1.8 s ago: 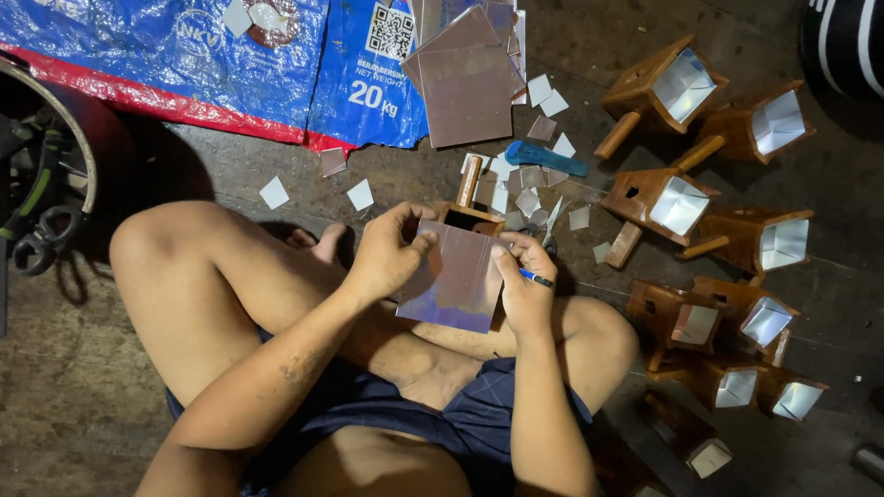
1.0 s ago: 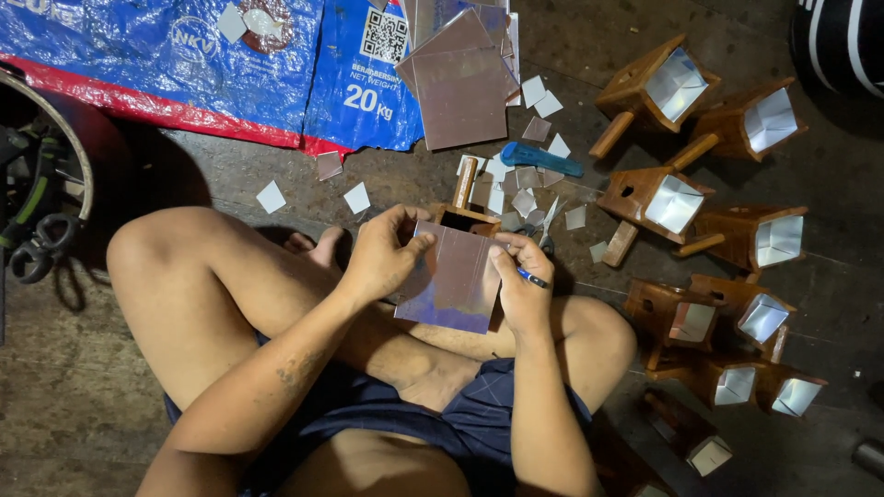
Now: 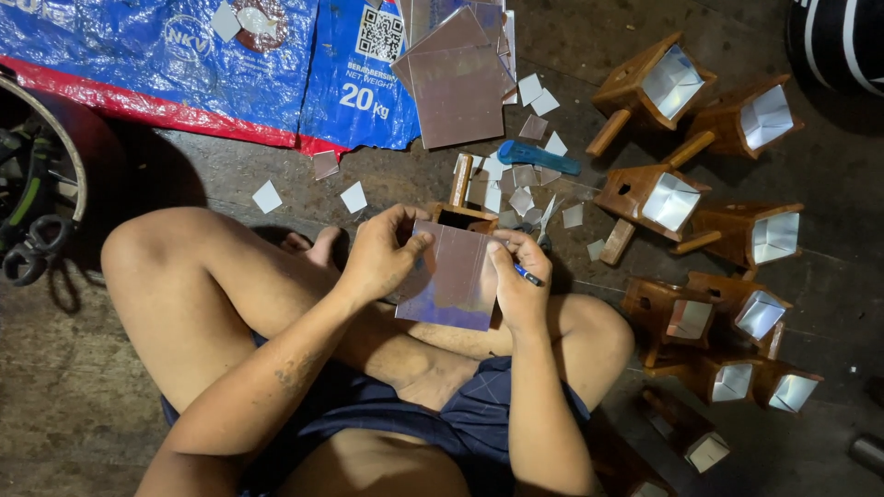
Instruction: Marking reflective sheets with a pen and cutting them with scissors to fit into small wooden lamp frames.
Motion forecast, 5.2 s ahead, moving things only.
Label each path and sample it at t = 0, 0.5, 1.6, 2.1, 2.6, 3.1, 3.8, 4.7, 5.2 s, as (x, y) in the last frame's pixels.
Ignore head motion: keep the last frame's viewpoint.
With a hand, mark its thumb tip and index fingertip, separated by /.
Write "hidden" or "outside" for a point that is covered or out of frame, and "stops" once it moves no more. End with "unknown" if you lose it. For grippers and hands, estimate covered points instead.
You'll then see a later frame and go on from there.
blue pen: (528, 275) (527, 273) (527, 271) (550, 289) (462, 250) (466, 251) (470, 250) (516, 261) (519, 258)
right hand: (490, 248)/(491, 234) (490, 245)/(491, 233) (488, 244)/(493, 233) (527, 242)/(537, 246) (439, 241)/(455, 245) (442, 238)/(456, 245) (443, 236)/(458, 242) (492, 246)/(505, 254) (491, 244)/(504, 253)

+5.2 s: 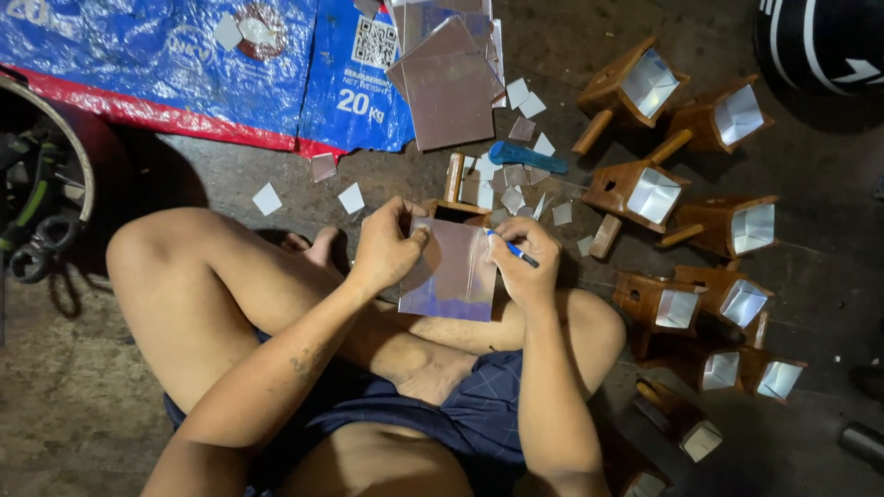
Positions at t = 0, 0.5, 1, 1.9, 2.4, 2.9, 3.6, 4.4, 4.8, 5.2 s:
square reflective sheet: (449, 269) (450, 268) (449, 271) (465, 272) (487, 300) (492, 300) (454, 282) (446, 277) stops
blue pen: (514, 250) (514, 252) (514, 254) (554, 349) (574, 389) (590, 367) (545, 294) (526, 271) (524, 268) (518, 267)
left hand: (424, 232)/(422, 219) (425, 232)/(423, 219) (424, 233)/(423, 220) (431, 236)/(424, 217) (425, 210)/(439, 197) (438, 223)/(442, 196) (419, 224)/(425, 210) (426, 241)/(423, 224) stops
right hand: (487, 238)/(500, 245) (487, 241)/(501, 249) (487, 241)/(500, 250) (520, 322)/(529, 293) (537, 347)/(544, 332) (554, 324)/(554, 319) (504, 263)/(505, 269) (485, 249)/(488, 235) stops

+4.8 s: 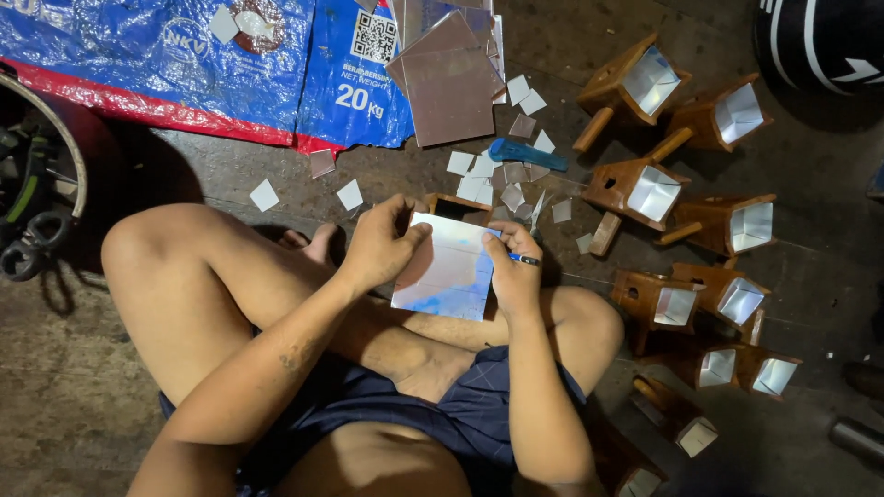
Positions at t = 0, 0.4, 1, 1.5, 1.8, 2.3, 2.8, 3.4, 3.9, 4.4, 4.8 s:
blue pen: (522, 258) (516, 257) (518, 258) (518, 261) (518, 260) (530, 274) (461, 237) (463, 237) (464, 236) (468, 233) (512, 258)
right hand: (485, 237)/(487, 226) (482, 236)/(484, 225) (482, 237)/(483, 228) (478, 238)/(480, 232) (478, 239)/(482, 233) (506, 238)/(519, 238) (442, 229)/(456, 232) (443, 226)/(455, 232) (442, 226)/(457, 232) (447, 223)/(461, 230) (490, 243)/(503, 253)

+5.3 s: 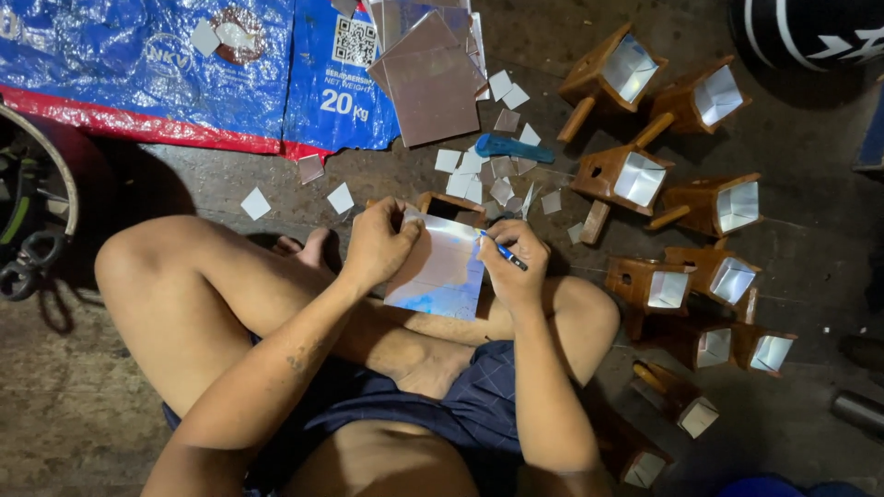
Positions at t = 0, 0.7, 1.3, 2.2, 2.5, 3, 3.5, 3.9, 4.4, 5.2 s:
square reflective sheet: (437, 265) (438, 262) (439, 256) (467, 234) (477, 232) (504, 314) (560, 327) (619, 332) (568, 373) (560, 373)
blue pen: (504, 251) (505, 248) (505, 243) hidden hidden hidden (484, 278) (484, 278) (484, 278) hidden
black-handled scissors: (525, 210) (525, 210) (525, 210) (525, 210) (525, 210) (515, 313) (499, 475) outside outside (497, 485)
left hand: (416, 225)/(409, 221) (415, 221)/(408, 220) (418, 217)/(408, 217) (406, 221)/(401, 210) (411, 245)/(400, 224) (427, 343)/(413, 319) (466, 373)/(444, 353) (514, 395)/(515, 312) (470, 422)/(458, 315) (475, 427)/(490, 343)
right hand: (483, 238)/(497, 247) (483, 236)/(496, 246) (485, 232)/(499, 240) (523, 245)/(535, 232) (517, 244)/(537, 234) (539, 241)/(540, 231) (498, 495)/(507, 448) outside outside outside/(480, 411)

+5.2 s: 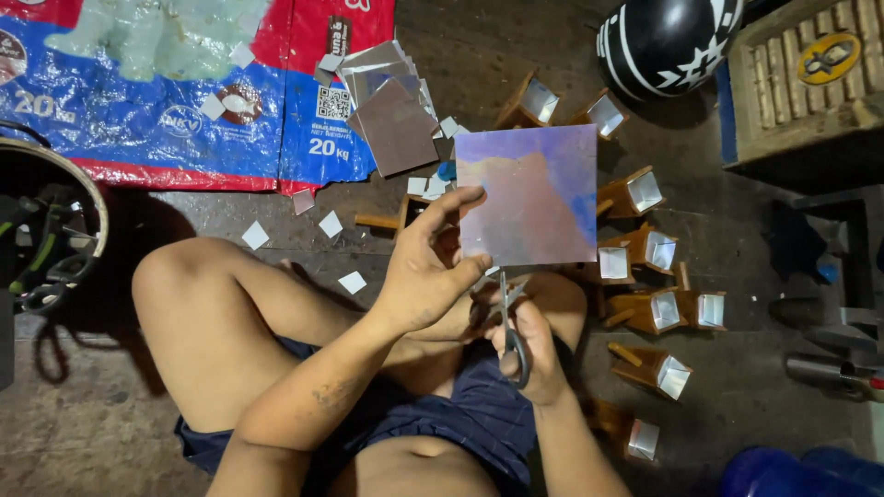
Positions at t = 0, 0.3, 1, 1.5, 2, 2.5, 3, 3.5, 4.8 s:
black-handled scissors: (508, 320) (504, 312) (503, 304) (515, 302) (507, 301) (504, 298) (504, 298) (501, 291) (497, 288)
left hand: (483, 264)/(480, 192) (482, 262)/(480, 193) (485, 262)/(470, 190) (484, 258)/(465, 185) (484, 262)/(463, 189) stops
right hand: (511, 364)/(485, 300) (503, 343)/(469, 266) (491, 334)/(470, 274) (498, 332)/(468, 268) (501, 330)/(476, 282) (489, 326)/(474, 288) (484, 331)/(477, 294) (484, 318)/(471, 298) (467, 318)/(472, 296)

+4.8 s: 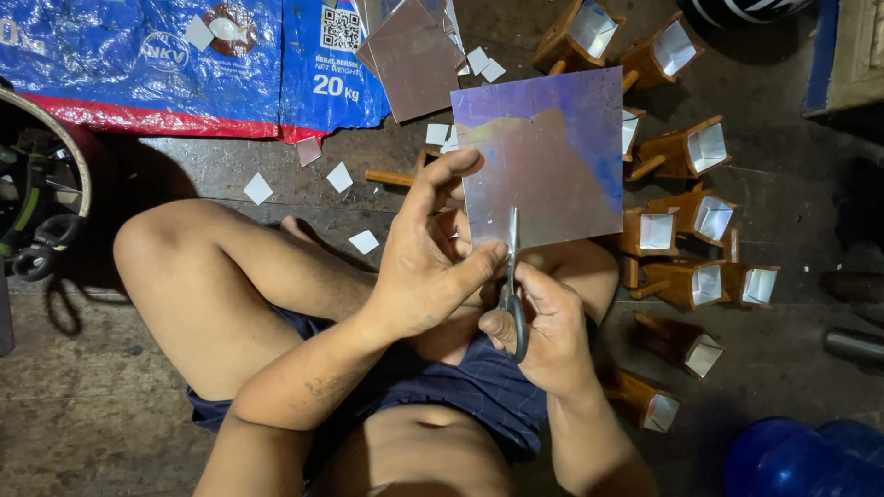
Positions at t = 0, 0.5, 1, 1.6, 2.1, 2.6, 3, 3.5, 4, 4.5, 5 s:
square reflective sheet: (540, 160) (542, 160) (548, 160) (556, 164) (540, 182) (490, 133) (485, 136) (487, 137) stops
black-handled scissors: (511, 286) (512, 287) (512, 287) (513, 292) (499, 291) (494, 297) (500, 288) (506, 290) (504, 292) (502, 287) (501, 283)
left hand: (499, 250)/(472, 157) (500, 253)/(471, 159) (498, 256)/(471, 159) (499, 266)/(477, 167) (480, 222)/(461, 158) (473, 221)/(457, 179) (474, 228)/(455, 173) (481, 234)/(446, 163) (484, 239)/(449, 169) (484, 242)/(446, 172) (486, 257)/(450, 175)
right hand: (472, 320)/(480, 290) (461, 309)/(474, 284) (468, 313)/(483, 285) (472, 315)/(486, 290) (458, 333)/(476, 295) (448, 338)/(460, 280) (468, 325)/(459, 246) (466, 322)/(453, 253) (481, 326)/(464, 257) (452, 331)/(454, 263) (439, 327)/(455, 273)

